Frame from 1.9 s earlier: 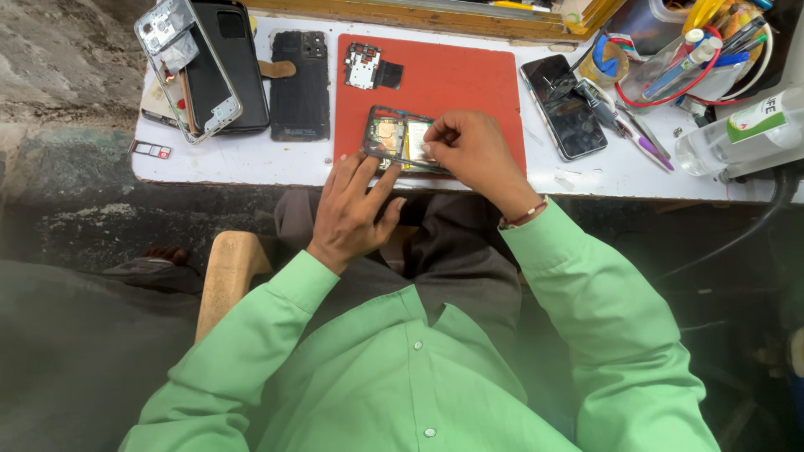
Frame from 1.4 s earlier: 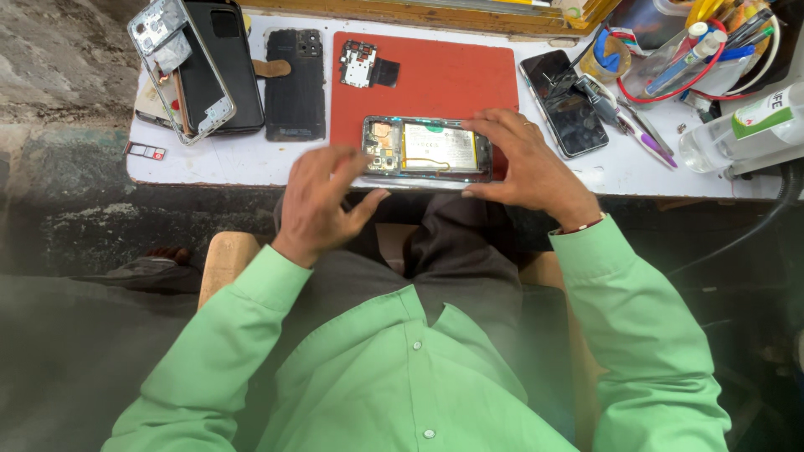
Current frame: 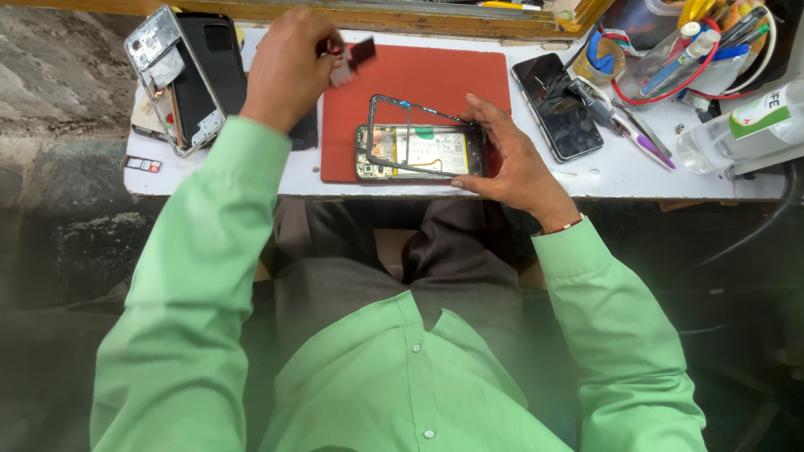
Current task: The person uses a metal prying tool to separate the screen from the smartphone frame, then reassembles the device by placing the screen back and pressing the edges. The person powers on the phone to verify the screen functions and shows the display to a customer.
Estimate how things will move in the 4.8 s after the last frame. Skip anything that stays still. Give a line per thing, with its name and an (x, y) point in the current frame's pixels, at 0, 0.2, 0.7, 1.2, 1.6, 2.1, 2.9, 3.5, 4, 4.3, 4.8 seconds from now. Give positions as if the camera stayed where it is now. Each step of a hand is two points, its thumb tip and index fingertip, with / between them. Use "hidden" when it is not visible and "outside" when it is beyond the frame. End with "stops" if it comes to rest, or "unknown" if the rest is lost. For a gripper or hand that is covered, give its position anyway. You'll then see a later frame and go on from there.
silver motherboard cover with black flap: (348, 62) (364, 128) (380, 148) (384, 152) stops
left hand: (338, 54)/(338, 43) (347, 129)/(357, 123) (370, 177)/(363, 126) (378, 192)/(368, 113) (380, 185)/(384, 150) (363, 182)/(374, 173) (381, 179)/(386, 136) (368, 179)/(359, 108) (373, 184)/(369, 128) (367, 188)/(366, 132) (365, 188)/(363, 130)
right hand: (455, 186)/(469, 97) (456, 190)/(471, 99) (455, 191)/(469, 99) (454, 191)/(469, 98) (453, 192)/(468, 99) (454, 191)/(466, 97) (454, 194)/(470, 99) (454, 194)/(465, 95) (452, 194)/(457, 95) (452, 197)/(458, 107) (460, 192)/(454, 151)

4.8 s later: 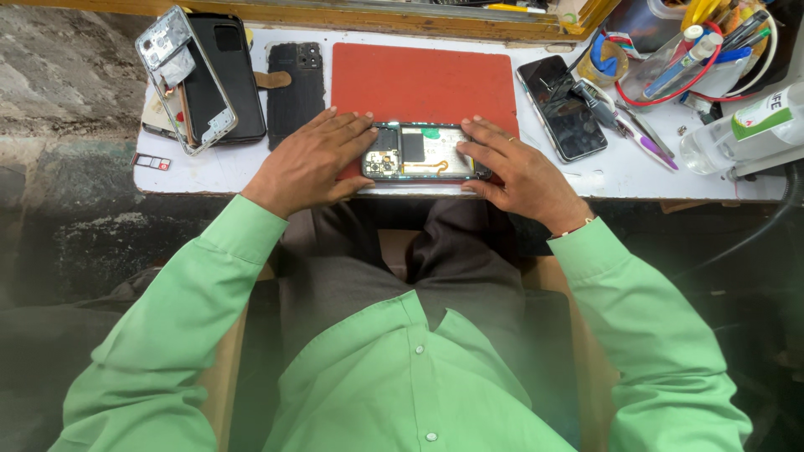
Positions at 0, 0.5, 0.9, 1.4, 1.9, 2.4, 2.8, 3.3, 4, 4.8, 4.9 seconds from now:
smartphone with open back: (426, 151) (423, 130) (423, 114) (425, 101) (442, 101) (443, 90) (444, 93) (426, 84) (445, 118) (452, 118) (452, 117)
black plastic phone midframe: (426, 151) (423, 131) hidden hidden hidden hidden hidden hidden hidden hidden hidden
left hand: (372, 186)/(370, 129) (379, 148)/(380, 107) (378, 117)/(385, 94) (390, 95)/(386, 69) (440, 96)/(438, 86) (451, 98)/(459, 80) (432, 95)/(439, 73) (409, 67)/(410, 46) (414, 106)/(420, 93) (421, 104)/(424, 91) (420, 103)/(423, 91)
right hand: (466, 191)/(460, 150) (472, 146)/(463, 122) (470, 130)/(464, 98) (471, 107)/(467, 86) (486, 109)/(492, 86) (490, 104)/(503, 83) (478, 99)/(490, 74) (445, 109)/(463, 61) (469, 119)/(475, 96) (512, 128)/(513, 108) (514, 127)/(514, 109)

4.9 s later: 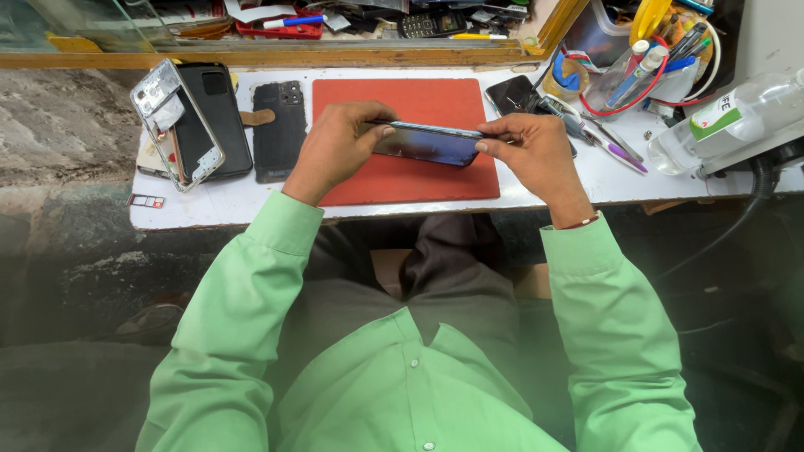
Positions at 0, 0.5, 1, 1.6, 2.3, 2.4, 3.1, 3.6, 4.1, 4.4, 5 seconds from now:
smartphone with open back: (423, 141) (426, 141) (424, 119) (398, 122) (396, 116) (394, 116) (395, 109) (398, 121) (414, 118) (420, 117) (430, 117)
left hand: (391, 130)/(394, 119) (408, 135)/(407, 111) (419, 112)/(424, 90) (391, 111)/(399, 88) (385, 96)/(391, 77) (381, 92)/(387, 73) (339, 54)/(350, 46) (357, 67)/(377, 67) (383, 65)/(396, 64) (391, 65)/(403, 58) (386, 76)/(409, 60)
right hand: (483, 146)/(481, 129) (477, 140)/(478, 123) (463, 122)/(465, 103) (408, 122)/(409, 96) (424, 119)/(433, 93) (429, 119)/(435, 93) (453, 103)/(403, 99) (426, 133)/(389, 125) (451, 93)/(402, 100) (457, 92)/(410, 100) (471, 90)/(420, 92)

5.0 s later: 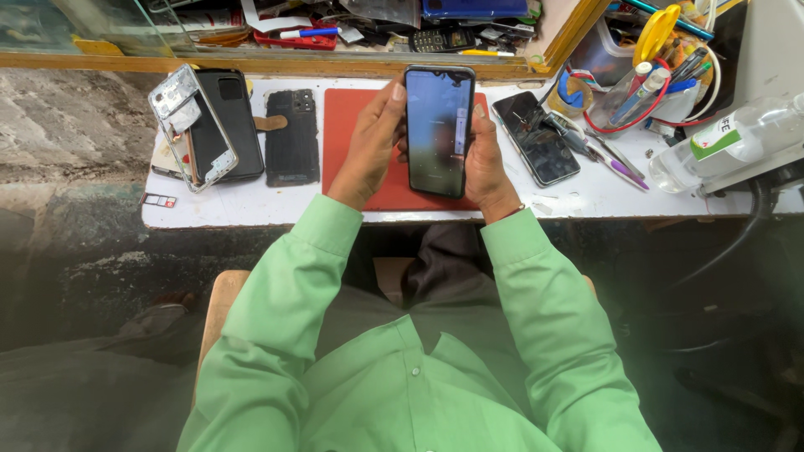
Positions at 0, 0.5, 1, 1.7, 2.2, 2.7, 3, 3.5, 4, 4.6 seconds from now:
smartphone with open back: (438, 131) (434, 116) stops
left hand: (397, 89)/(420, 75) (434, 197)/(393, 102) stops
right hand: (480, 106)/(430, 106) (476, 84)/(445, 87) (467, 96)/(438, 95) (470, 98)/(441, 98) (467, 99)/(441, 96) (469, 99)/(445, 94) (470, 98)/(443, 93) (468, 98)/(442, 94) (468, 98)/(436, 97) (468, 98)/(442, 97)

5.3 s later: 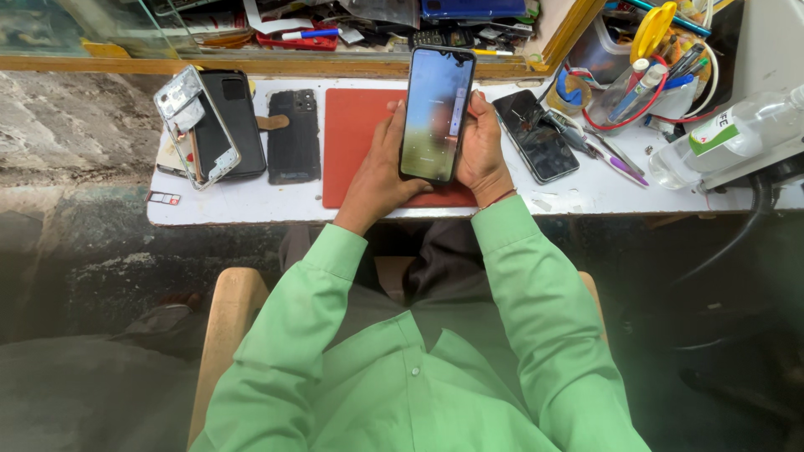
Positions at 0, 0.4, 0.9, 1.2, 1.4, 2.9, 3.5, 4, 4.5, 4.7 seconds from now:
smartphone with open back: (436, 116) (439, 114) (435, 116) (439, 115) (438, 115) (440, 91) (450, 71) (442, 71) (453, 87) (451, 76)
left hand: (430, 192)/(399, 100) (429, 191)/(400, 100) (429, 192)/(395, 100) (430, 192)/(398, 98) (430, 191)/(397, 98) (440, 164)/(391, 78) (382, 104)/(364, 63) (374, 95)/(365, 64) (381, 110)/(378, 88) (411, 131)/(406, 91)
right hand: (477, 87)/(439, 87) (476, 88)/(447, 86) (468, 84)/(441, 89) (476, 90)/(449, 87) (471, 83)/(446, 85) (482, 86)/(445, 76) (475, 72)/(441, 34) (465, 70)/(424, 33) (497, 91)/(448, 76) (491, 78)/(437, 59)

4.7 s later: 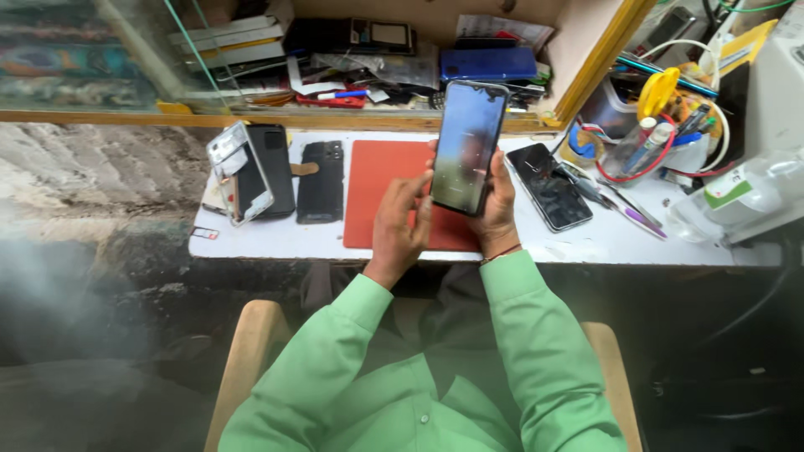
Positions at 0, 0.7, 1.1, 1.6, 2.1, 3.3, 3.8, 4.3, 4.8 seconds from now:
smartphone with open back: (467, 147) (461, 153) (464, 158) (465, 161) (459, 158) (425, 146) stops
left hand: (430, 194)/(425, 160) (463, 229)/(412, 169) (456, 231)/(414, 169) (459, 231)/(418, 168) (456, 231)/(411, 169) (428, 226)/(395, 160) (429, 226)/(395, 160) (431, 229)/(397, 162) (432, 231)/(403, 162)
right hand: (505, 150)/(456, 131) (501, 148)/(472, 139) (500, 150)/(452, 137) (502, 153)/(448, 142) (502, 149)/(441, 138) unknown

